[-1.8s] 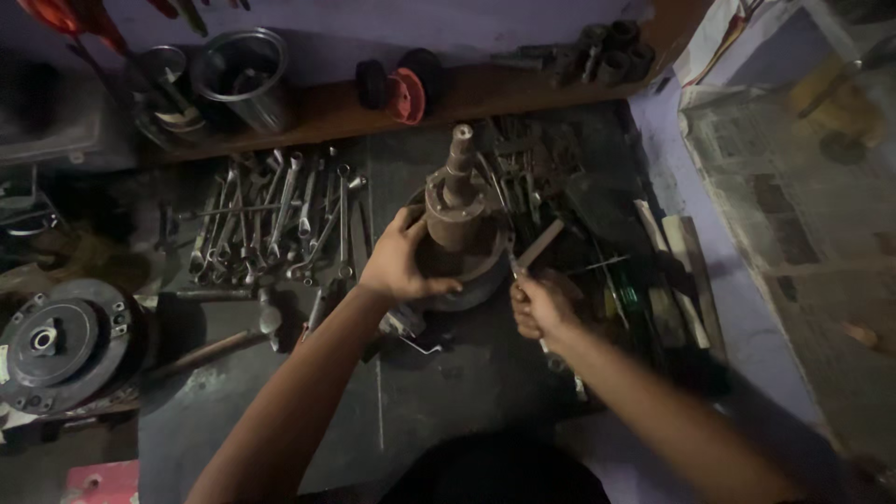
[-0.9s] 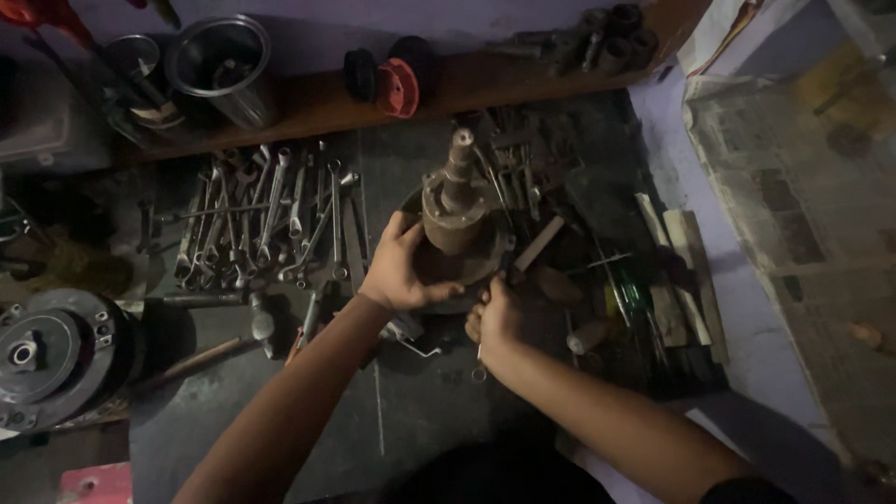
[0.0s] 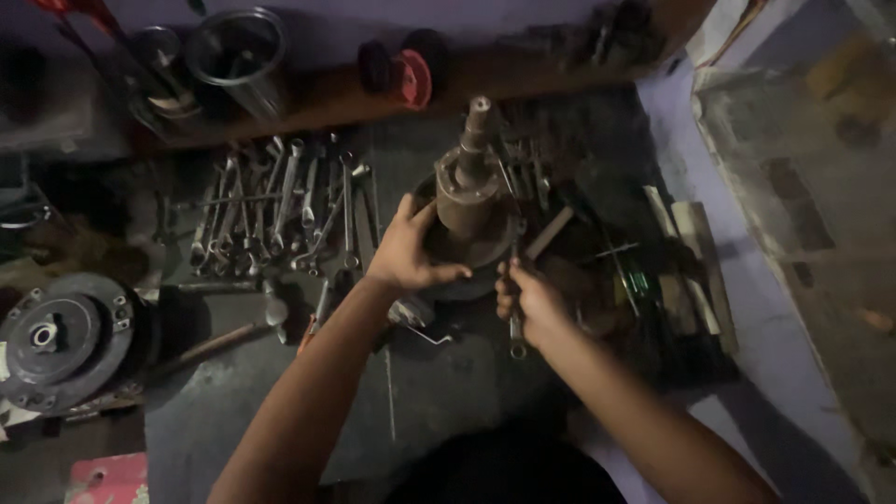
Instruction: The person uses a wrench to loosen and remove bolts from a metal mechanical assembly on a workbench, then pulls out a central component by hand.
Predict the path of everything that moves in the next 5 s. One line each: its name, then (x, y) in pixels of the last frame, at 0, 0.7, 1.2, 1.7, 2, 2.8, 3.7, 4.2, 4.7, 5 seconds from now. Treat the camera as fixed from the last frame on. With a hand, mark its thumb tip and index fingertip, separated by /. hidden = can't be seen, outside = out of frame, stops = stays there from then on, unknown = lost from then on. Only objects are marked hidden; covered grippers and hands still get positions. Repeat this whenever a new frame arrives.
silver ring wrench: (515, 294) (519, 292) (603, 285) (590, 303) (587, 304) (589, 303) (526, 333) (510, 310) (512, 299) (507, 294)
left hand: (463, 277)/(440, 199) (461, 282)/(439, 204) (378, 214)/(367, 186) (366, 289)/(381, 263) (359, 307)/(366, 287) (357, 305)/(360, 292) (439, 303)/(442, 306) (418, 193)/(402, 180) (420, 207)/(415, 198) (419, 206)/(411, 201)
right hand: (514, 259)/(502, 270) (512, 299)/(511, 302) (583, 283)/(592, 274) (563, 303)/(581, 293) (562, 303)/(575, 298) (560, 301)/(572, 294) (481, 331)/(480, 296) (488, 301)/(483, 276) (469, 298)/(473, 287) (466, 286)/(474, 286)

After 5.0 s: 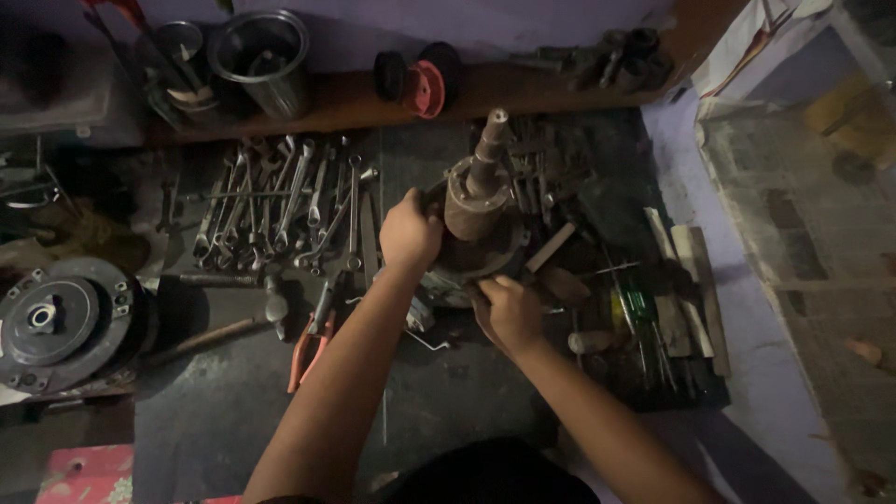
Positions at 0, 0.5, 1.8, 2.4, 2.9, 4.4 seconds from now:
silver ring wrench: (512, 300) (501, 298) (529, 289) (420, 342) (449, 358) (534, 283)
left hand: (431, 207)/(423, 202) (430, 206)/(423, 202) (427, 213)/(420, 199) (426, 211)/(418, 201) (427, 208)/(418, 197) (446, 296)/(446, 283)
right hand: (472, 289)/(480, 289) (465, 286)/(474, 283) (491, 286)/(509, 296) (447, 295)/(436, 302) (466, 304)/(454, 310) (497, 281)/(494, 279)

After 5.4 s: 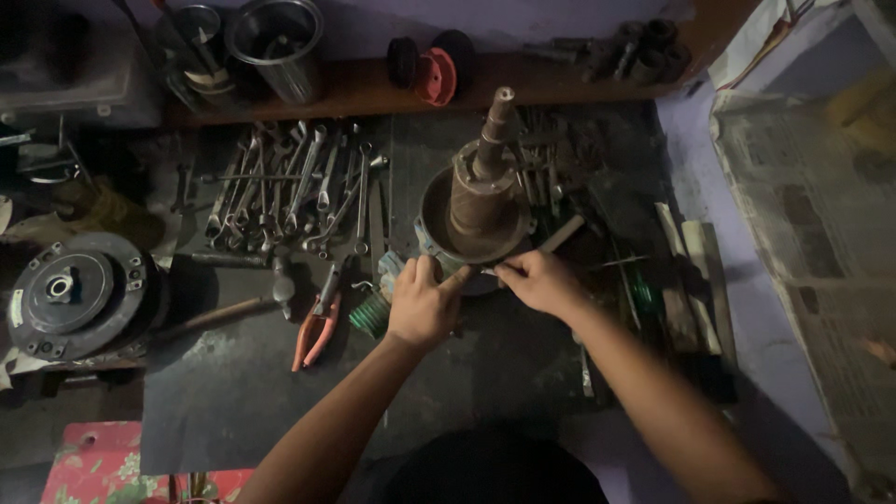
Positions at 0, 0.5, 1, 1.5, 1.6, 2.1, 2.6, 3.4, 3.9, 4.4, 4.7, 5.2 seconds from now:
silver ring wrench: (540, 277) (545, 278) (538, 283) (577, 265) (570, 266) (576, 273) stops
left hand: (452, 292)/(470, 266) (454, 319)/(473, 264) (458, 315)/(474, 267) (474, 286)/(464, 269) (478, 283)/(461, 270) (471, 282)/(458, 274) (473, 281)/(464, 271) (473, 271)/(463, 271) (473, 270)/(460, 268) (479, 276)/(462, 275) (476, 279)/(466, 271) (469, 286)/(468, 267)
right hand: (496, 269)/(500, 280) (499, 271)/(511, 270) (496, 274)/(505, 275) (550, 249)/(557, 243) (555, 251)/(558, 242) (508, 135)/(502, 107) (470, 92)/(489, 128) (470, 100)/(492, 129) stops

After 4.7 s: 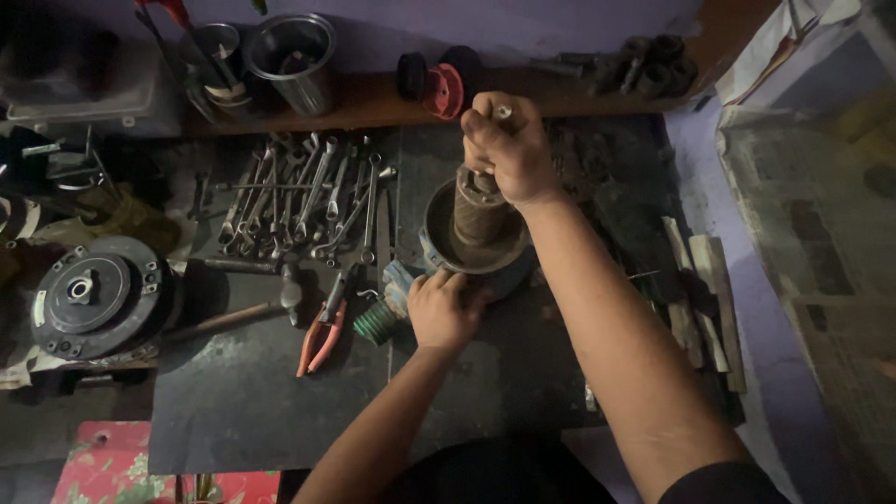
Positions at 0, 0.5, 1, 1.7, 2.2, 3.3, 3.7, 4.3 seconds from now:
left hand: (479, 287)/(470, 278) (472, 293)/(471, 274) (523, 213)/(509, 135) (507, 211)/(500, 160) (504, 211)/(495, 160) (509, 212)/(495, 137) (532, 143)/(507, 157) (529, 148)/(508, 160)
right hand: (470, 116)/(494, 140) (473, 115)/(500, 140) (473, 111)/(494, 130) (473, 279)/(481, 269) (461, 275)/(480, 280) (467, 276)/(478, 277) (466, 278)/(487, 279) (463, 279)/(477, 278)

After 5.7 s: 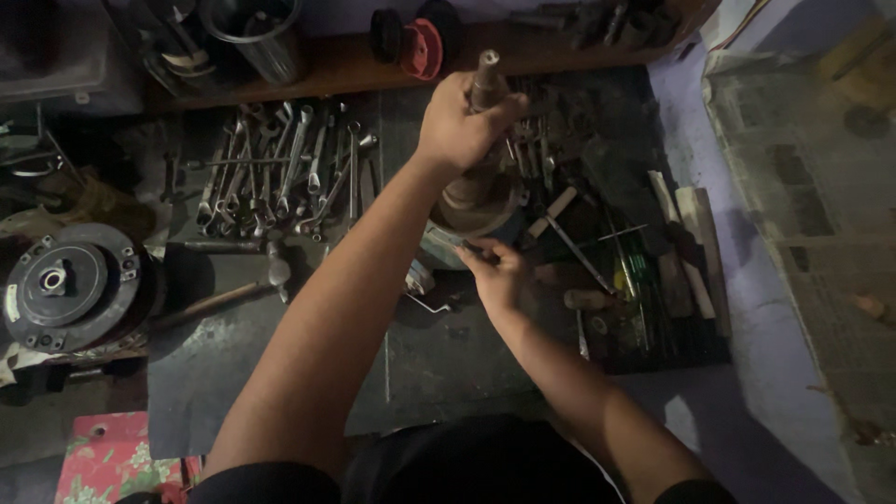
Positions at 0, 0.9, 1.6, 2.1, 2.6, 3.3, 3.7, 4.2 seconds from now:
silver ring wrench: (578, 253) (578, 253) (578, 253) (578, 253) (578, 253) (578, 253) (570, 249) (542, 217)
metal pump assembly with shaft: (470, 193) (475, 191) (442, 181) (435, 176) (441, 174) (436, 169) stops
left hand: (523, 104)/(498, 119) (523, 101)/(506, 113) (445, 74)/(430, 100) (458, 57)/(443, 55) (472, 51)/(449, 69) (468, 55)/(447, 69) (461, 55)/(443, 71) (468, 60)/(452, 70)
right hand: (460, 249)/(469, 244) (452, 245)/(475, 246) (455, 242)/(460, 227) (446, 218)/(463, 196) (449, 215)/(470, 205) (449, 213)/(455, 212) (563, 219)/(573, 205) (509, 219)/(512, 214)

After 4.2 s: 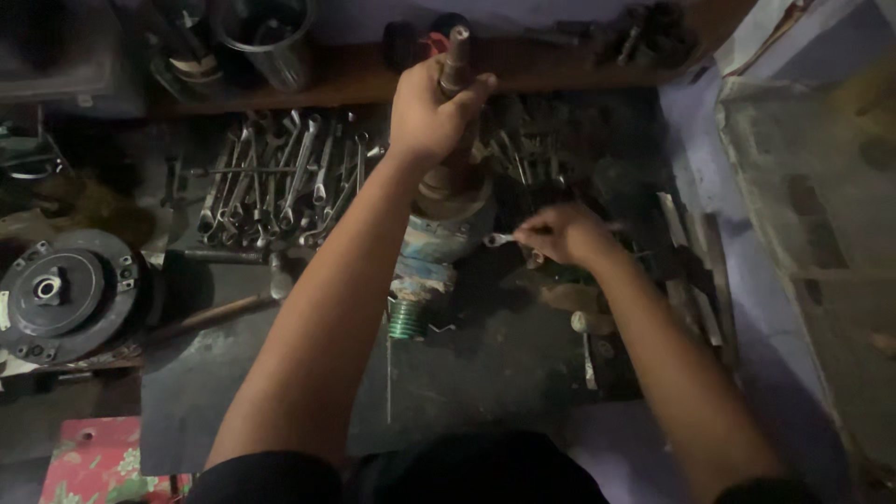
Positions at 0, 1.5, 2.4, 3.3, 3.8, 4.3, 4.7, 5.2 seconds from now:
silver ring wrench: (554, 235) (447, 298) (470, 299) (515, 192) (521, 274) (476, 288) (487, 290) (518, 275)
right hand: (520, 236)/(523, 230) (457, 242)/(443, 254) (457, 284)/(447, 295) (501, 207)/(508, 185) (483, 237)/(499, 270) (478, 254)/(461, 264) (479, 260)/(468, 271) (499, 250)/(501, 278)

